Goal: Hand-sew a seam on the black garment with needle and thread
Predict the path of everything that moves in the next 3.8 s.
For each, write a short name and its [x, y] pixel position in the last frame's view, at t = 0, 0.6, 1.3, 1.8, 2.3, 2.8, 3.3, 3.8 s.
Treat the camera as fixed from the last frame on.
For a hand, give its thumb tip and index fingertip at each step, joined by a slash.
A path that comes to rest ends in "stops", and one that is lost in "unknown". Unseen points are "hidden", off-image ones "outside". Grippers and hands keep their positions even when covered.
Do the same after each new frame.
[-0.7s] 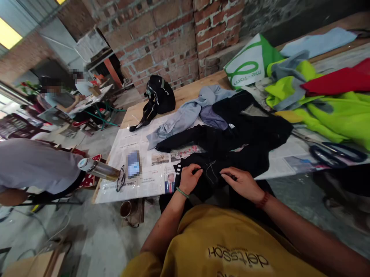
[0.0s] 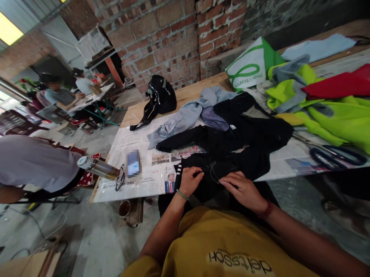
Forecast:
sewing needle with thread: [219, 181] [240, 169] [225, 168] [218, 169] [245, 160] [219, 181] [232, 170] [233, 168]
left hand: [201, 173]/[203, 172] [209, 182]/[210, 183] [209, 184]/[210, 185] [209, 184]/[210, 184] [204, 177]/[206, 176] [208, 183]/[210, 182] [191, 178]/[194, 180] [220, 192]/[223, 187]
right hand: [222, 181]/[219, 183] [243, 170]/[241, 169] [227, 166]/[227, 157] [221, 167]/[220, 158] [249, 161]/[249, 155] [221, 182]/[219, 184] [233, 168]/[234, 172] [237, 168]/[237, 166]

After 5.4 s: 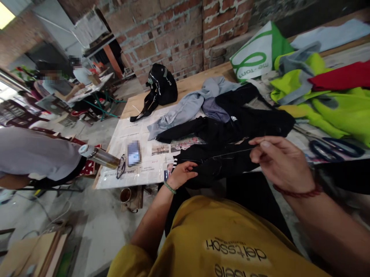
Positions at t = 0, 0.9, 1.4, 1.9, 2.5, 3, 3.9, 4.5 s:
sewing needle with thread: [254, 145] hidden hidden hidden [162, 28] [179, 33] [223, 63] [211, 103]
left hand: [197, 174]/[197, 167] [185, 161]/[185, 155] [183, 162]/[184, 159] [188, 172]/[189, 166] [187, 171]/[180, 158] [218, 163]/[211, 149] [172, 153]/[169, 155] [170, 152]/[169, 145]

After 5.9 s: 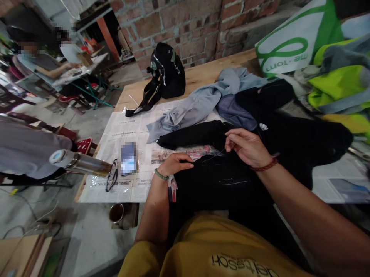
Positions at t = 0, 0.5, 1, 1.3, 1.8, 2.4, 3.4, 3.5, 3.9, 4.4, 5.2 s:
black garment with white stripes: [234, 183] [227, 183] [223, 180] [224, 181] [222, 180] stops
sewing needle with thread: [227, 135] [199, 153] [197, 158] [197, 159] [196, 158] [197, 159] [196, 155] [196, 156] [196, 159] [198, 157] [198, 155]
left hand: [194, 166]/[194, 165] [196, 169]/[197, 167] [195, 162]/[195, 161] [194, 161]/[194, 160] [194, 160]/[193, 160] [195, 160]/[195, 159] [195, 157]/[194, 156] [195, 157]/[194, 156] [196, 162]/[195, 160] stops
right hand: [228, 136]/[226, 135] [201, 154]/[197, 155] [201, 158]/[196, 160] [201, 159]/[196, 162] [201, 160]/[196, 162] [200, 161]/[199, 164] [199, 158]/[193, 158] [199, 159]/[195, 161] [198, 159]/[196, 163] [200, 156]/[197, 158] [197, 154]/[197, 158]

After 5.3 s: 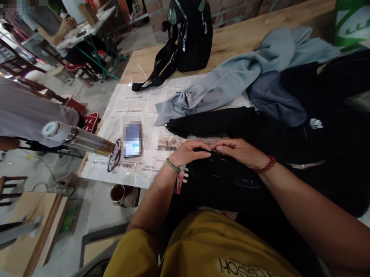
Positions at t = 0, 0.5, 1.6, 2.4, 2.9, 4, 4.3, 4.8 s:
black garment with white stripes: [246, 186] [247, 187] [233, 202] [240, 218] [253, 203] [248, 210] [252, 216] [285, 209]
sewing needle with thread: [214, 150] [216, 152] [206, 152] [212, 164] hidden [212, 157] [212, 158] [214, 160]
left hand: [212, 156]/[212, 151] [211, 155]/[212, 151] [209, 159]/[212, 154] [205, 164]/[208, 159] [209, 164]/[208, 157] [210, 163]/[209, 156] stops
right hand: [216, 149]/[211, 151] [218, 150]/[222, 155] [214, 171]/[206, 153] [217, 180]/[219, 168] [249, 145]/[248, 133] [216, 160]/[213, 160] [217, 161]/[214, 162] [219, 161]/[215, 165]

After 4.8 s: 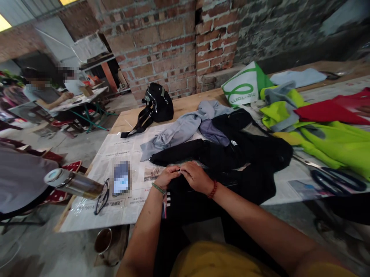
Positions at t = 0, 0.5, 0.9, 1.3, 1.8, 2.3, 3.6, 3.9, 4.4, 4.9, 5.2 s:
black garment with white stripes: [223, 189] [225, 184] [212, 195] [213, 192] [214, 192] [208, 199] [218, 186] [220, 187] [219, 186] [221, 186] [211, 203]
sewing needle with thread: [180, 170] [181, 169] [191, 149] [202, 134] [228, 126] [184, 175] [186, 173] stops
left hand: [182, 174]/[181, 173] [182, 174]/[181, 174] [181, 172]/[181, 173] [180, 174]/[179, 172] [176, 173]/[176, 168] [176, 170]/[175, 168] [181, 175]/[182, 172] [183, 178]/[185, 175] [180, 171]/[181, 169] [185, 179]/[187, 176] [182, 175]/[183, 172]
right hand: [183, 170]/[182, 173] [185, 167]/[184, 169] [188, 151]/[188, 151] [200, 134]/[201, 133] [223, 127]/[221, 127] [185, 176]/[183, 180] [187, 176]/[186, 180] [188, 176]/[190, 181] [188, 175]/[186, 176] [190, 175]/[189, 167] [190, 176]/[188, 167]

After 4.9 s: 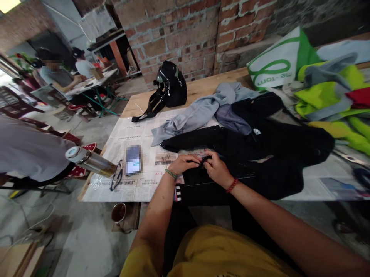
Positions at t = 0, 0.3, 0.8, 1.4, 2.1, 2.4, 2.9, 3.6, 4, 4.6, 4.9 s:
black garment with white stripes: [239, 176] [227, 192] [230, 182] [229, 182] [228, 182] [228, 182] [228, 181] [227, 180] [226, 179] [221, 179] [220, 177]
sewing needle with thread: [203, 162] [202, 160] [197, 157] [198, 156] [197, 155] [199, 151] [208, 138] [235, 114] [221, 127] [205, 148] [204, 148]
left hand: [199, 166]/[201, 164] [196, 162]/[197, 159] [196, 162]/[197, 159] [195, 161]/[197, 158] [194, 160]/[195, 158] [195, 160]/[195, 158] [196, 161]/[195, 160] [194, 160]/[194, 158] [193, 160]/[192, 157] [190, 157]/[189, 157] [190, 157]/[190, 156]
right hand: [205, 162]/[203, 154] [205, 164]/[202, 154] [198, 155]/[199, 159] [198, 156]/[197, 157] [197, 157]/[197, 158] [198, 149]/[200, 151] [205, 138]/[208, 140] [232, 110]/[235, 112] [220, 126]/[222, 128] [206, 148]/[205, 148] [205, 148]/[204, 148]

